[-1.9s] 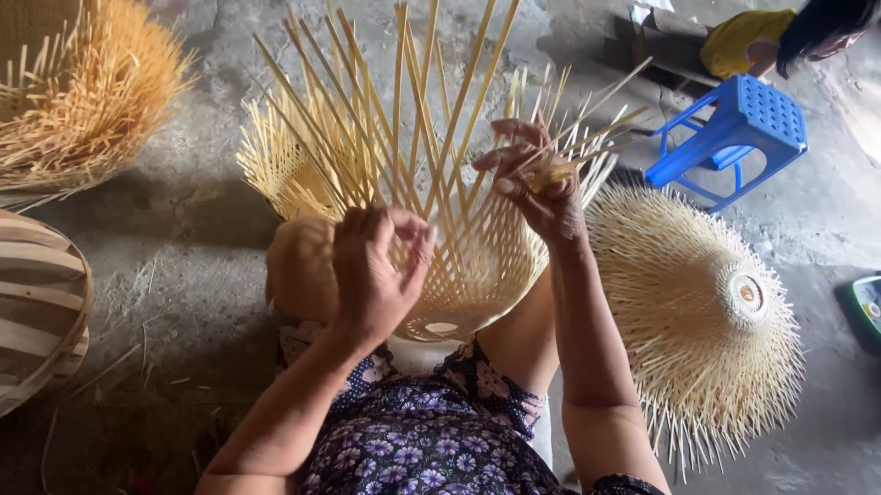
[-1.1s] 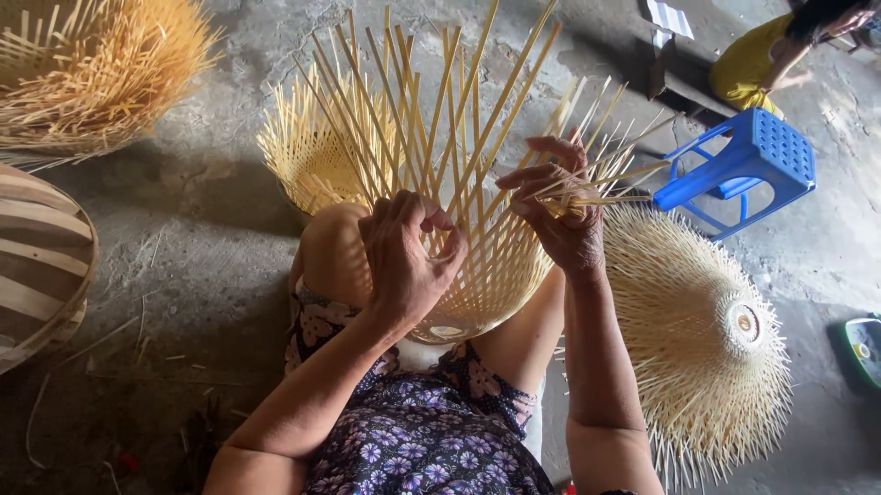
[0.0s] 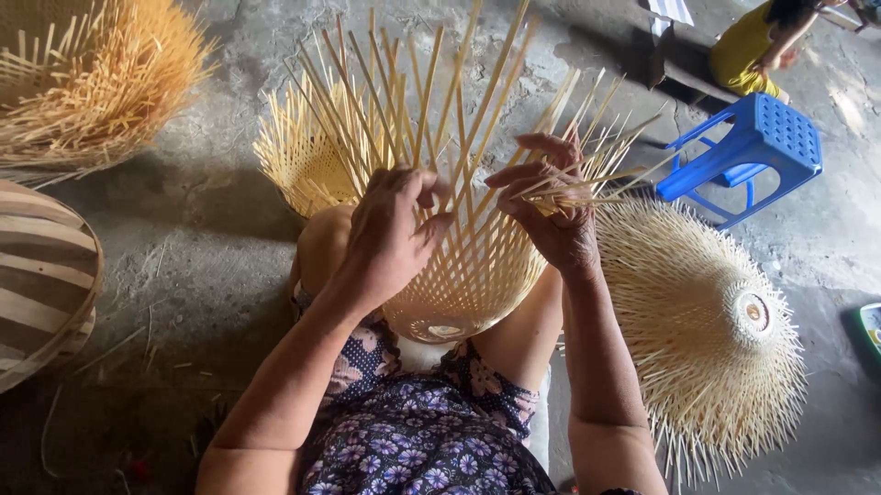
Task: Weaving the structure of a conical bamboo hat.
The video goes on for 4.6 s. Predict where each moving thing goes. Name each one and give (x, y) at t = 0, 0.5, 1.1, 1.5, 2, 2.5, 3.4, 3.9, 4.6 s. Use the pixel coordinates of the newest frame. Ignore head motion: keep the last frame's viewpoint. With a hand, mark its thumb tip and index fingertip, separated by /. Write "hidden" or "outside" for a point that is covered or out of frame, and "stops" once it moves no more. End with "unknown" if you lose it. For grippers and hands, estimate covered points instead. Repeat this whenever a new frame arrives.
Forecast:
left hand: (451, 220)/(442, 194) (475, 228)/(469, 224) (462, 225)/(459, 223) (462, 218)/(453, 226) (433, 190)/(433, 171) (459, 215)/(448, 182) (460, 218)/(453, 182) (469, 211)/(453, 180) (465, 253)/(443, 254)
right hand: (501, 201)/(506, 201) (498, 189)/(513, 154) (476, 200)/(474, 170) (461, 185)/(469, 144) (460, 183)/(454, 176) (551, 199)/(560, 190) (512, 190)/(513, 178) (499, 196)/(503, 194) (482, 194)/(493, 181)

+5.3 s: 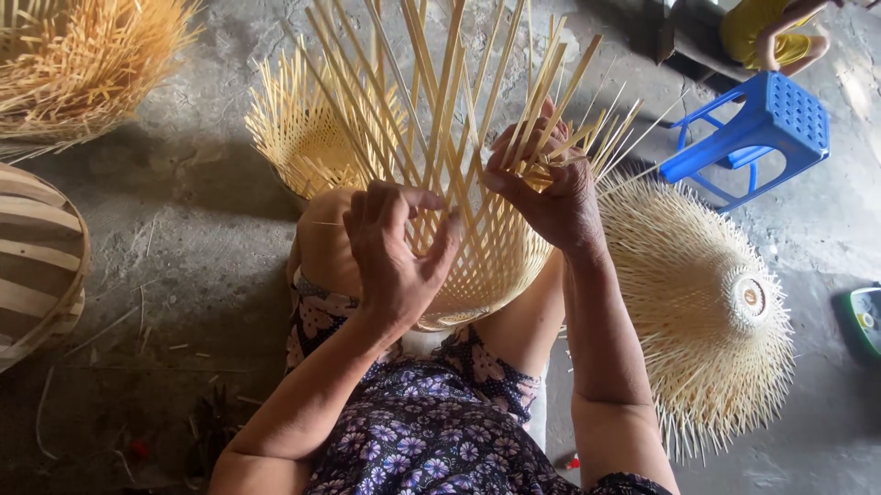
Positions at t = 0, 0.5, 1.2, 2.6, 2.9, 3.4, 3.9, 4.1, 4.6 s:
partly woven bamboo hat with long loose strips: (471, 227) (469, 227) (472, 232) (465, 234) (466, 236) (460, 237) (457, 237) (459, 235) (452, 227)
left hand: (452, 215)/(430, 210) (452, 207)/(432, 195) (450, 207)/(436, 170) (458, 191)/(449, 186) (453, 209)/(447, 212) (441, 218)/(446, 218) (442, 215)/(435, 220) (440, 212)/(430, 213) (434, 206)/(419, 202)
right hand: (484, 177)/(494, 172) (484, 178)/(495, 170) (479, 195)/(486, 152) (458, 195)/(466, 182) (451, 169)/(457, 120) (441, 169)/(426, 142) (436, 200)/(441, 178) (453, 203)/(458, 148) (447, 192)/(448, 164)

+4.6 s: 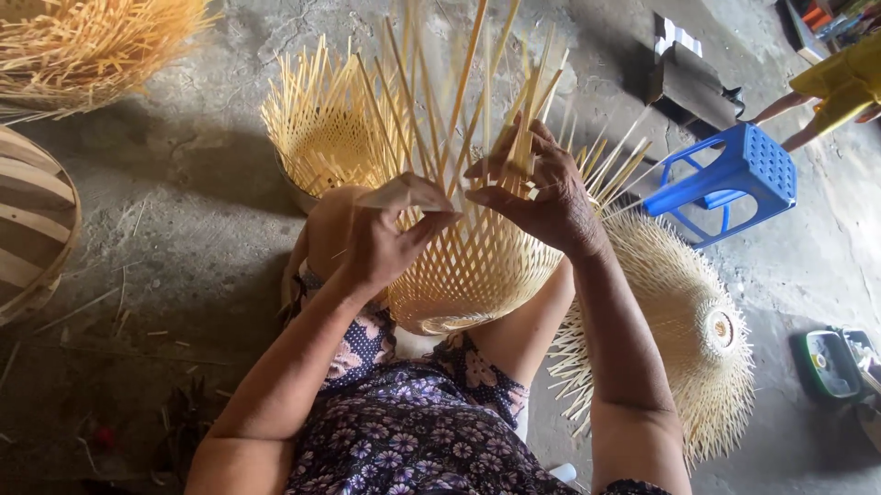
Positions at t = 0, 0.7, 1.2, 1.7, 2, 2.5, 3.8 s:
left hand: (454, 214)/(441, 209) (458, 213)/(454, 208) (458, 201)/(451, 187) (461, 253)/(448, 219) (460, 249)/(455, 218) (468, 195)/(468, 160) (475, 190)/(476, 138)
right hand: (470, 202)/(474, 176) (469, 200)/(485, 164) (477, 197)/(484, 175) (466, 185)/(478, 168) (468, 188)/(481, 169) (482, 209)/(488, 189) (485, 208)/(497, 188)

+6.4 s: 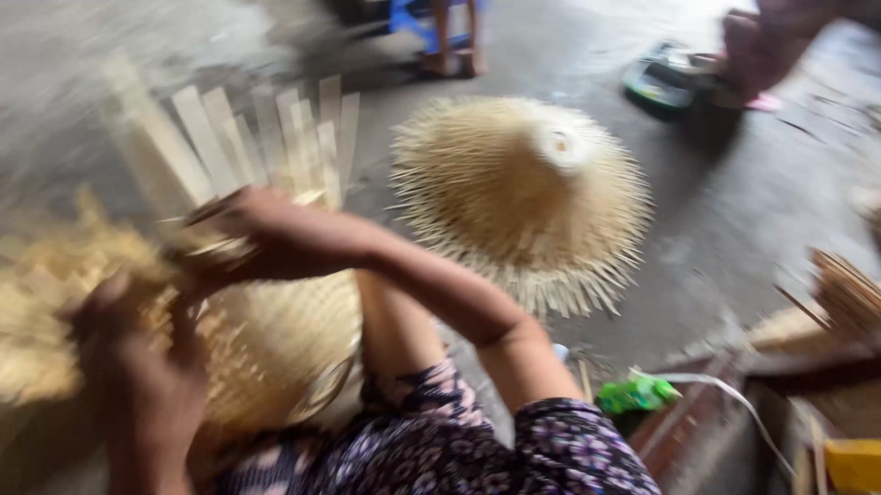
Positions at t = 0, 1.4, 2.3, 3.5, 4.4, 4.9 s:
partly woven bamboo hat with long loose strips: (255, 309) (258, 321) (234, 332) (240, 335) (246, 333) (244, 324)
left hand: (178, 293)/(156, 280) (219, 288)/(225, 277) (211, 313)/(141, 295) (244, 305)/(193, 281) (262, 306)/(203, 261) (234, 289)/(228, 292)
right hand: (202, 294)/(178, 270) (372, 169)/(368, 170) (233, 316)/(246, 292) (252, 300)/(257, 286) (260, 303)/(267, 288) (263, 254)/(247, 211)

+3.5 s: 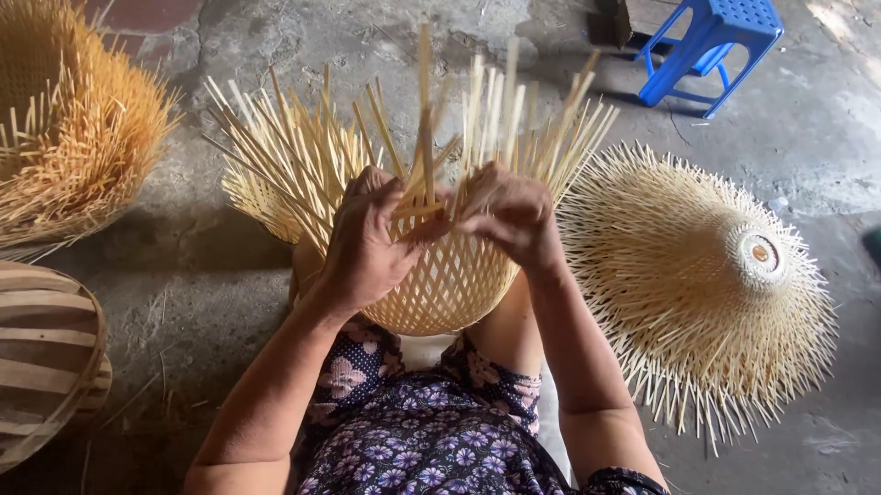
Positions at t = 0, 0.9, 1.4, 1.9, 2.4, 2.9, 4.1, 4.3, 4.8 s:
left hand: (448, 223)/(435, 184) (451, 231)/(446, 173) (439, 206)/(441, 207) (445, 206)/(449, 206) (443, 204)/(437, 189) (443, 207)/(438, 192) (449, 215)/(441, 192) stops
right hand: (455, 222)/(463, 213) (462, 228)/(472, 219) (491, 189)/(506, 149) (467, 225)/(483, 213) (467, 237)/(476, 211) (443, 273)/(448, 261) (467, 243)/(484, 227) (460, 247)/(474, 227) (455, 244)/(463, 231)

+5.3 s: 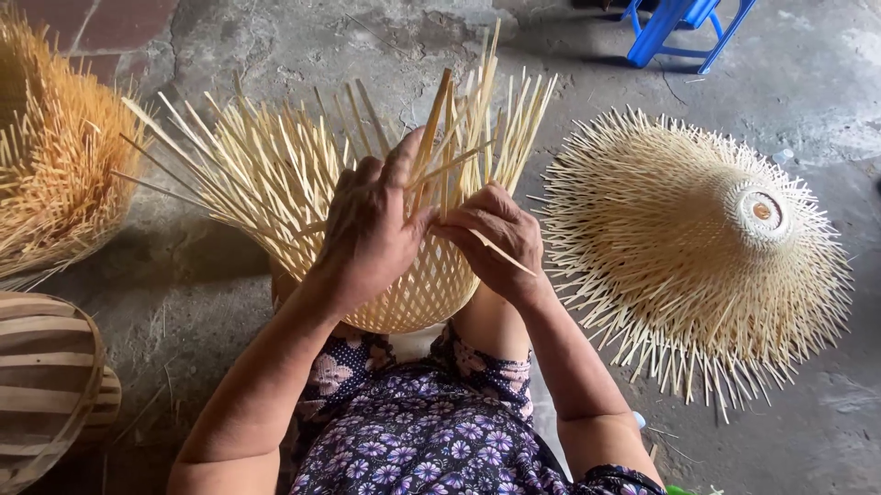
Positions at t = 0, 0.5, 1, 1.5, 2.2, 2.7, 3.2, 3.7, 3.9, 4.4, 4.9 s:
left hand: (428, 205)/(412, 147) (437, 210)/(444, 206) (443, 219)/(433, 173) (430, 203)/(441, 178) (422, 208)/(438, 174) (435, 216)/(431, 180) (431, 214)/(421, 197) (434, 215)/(443, 206) (427, 199)/(411, 169) (396, 225)/(420, 216) (405, 218)/(389, 206)
right hand: (436, 231)/(442, 220) (449, 216)/(456, 206) (465, 218)/(465, 215) (493, 240)/(496, 204) (472, 267)/(488, 218) (481, 244)/(489, 220) (442, 203)/(448, 191) (436, 183)/(442, 165) (440, 194)/(448, 191) (413, 193)/(412, 144) (411, 203)/(407, 178)

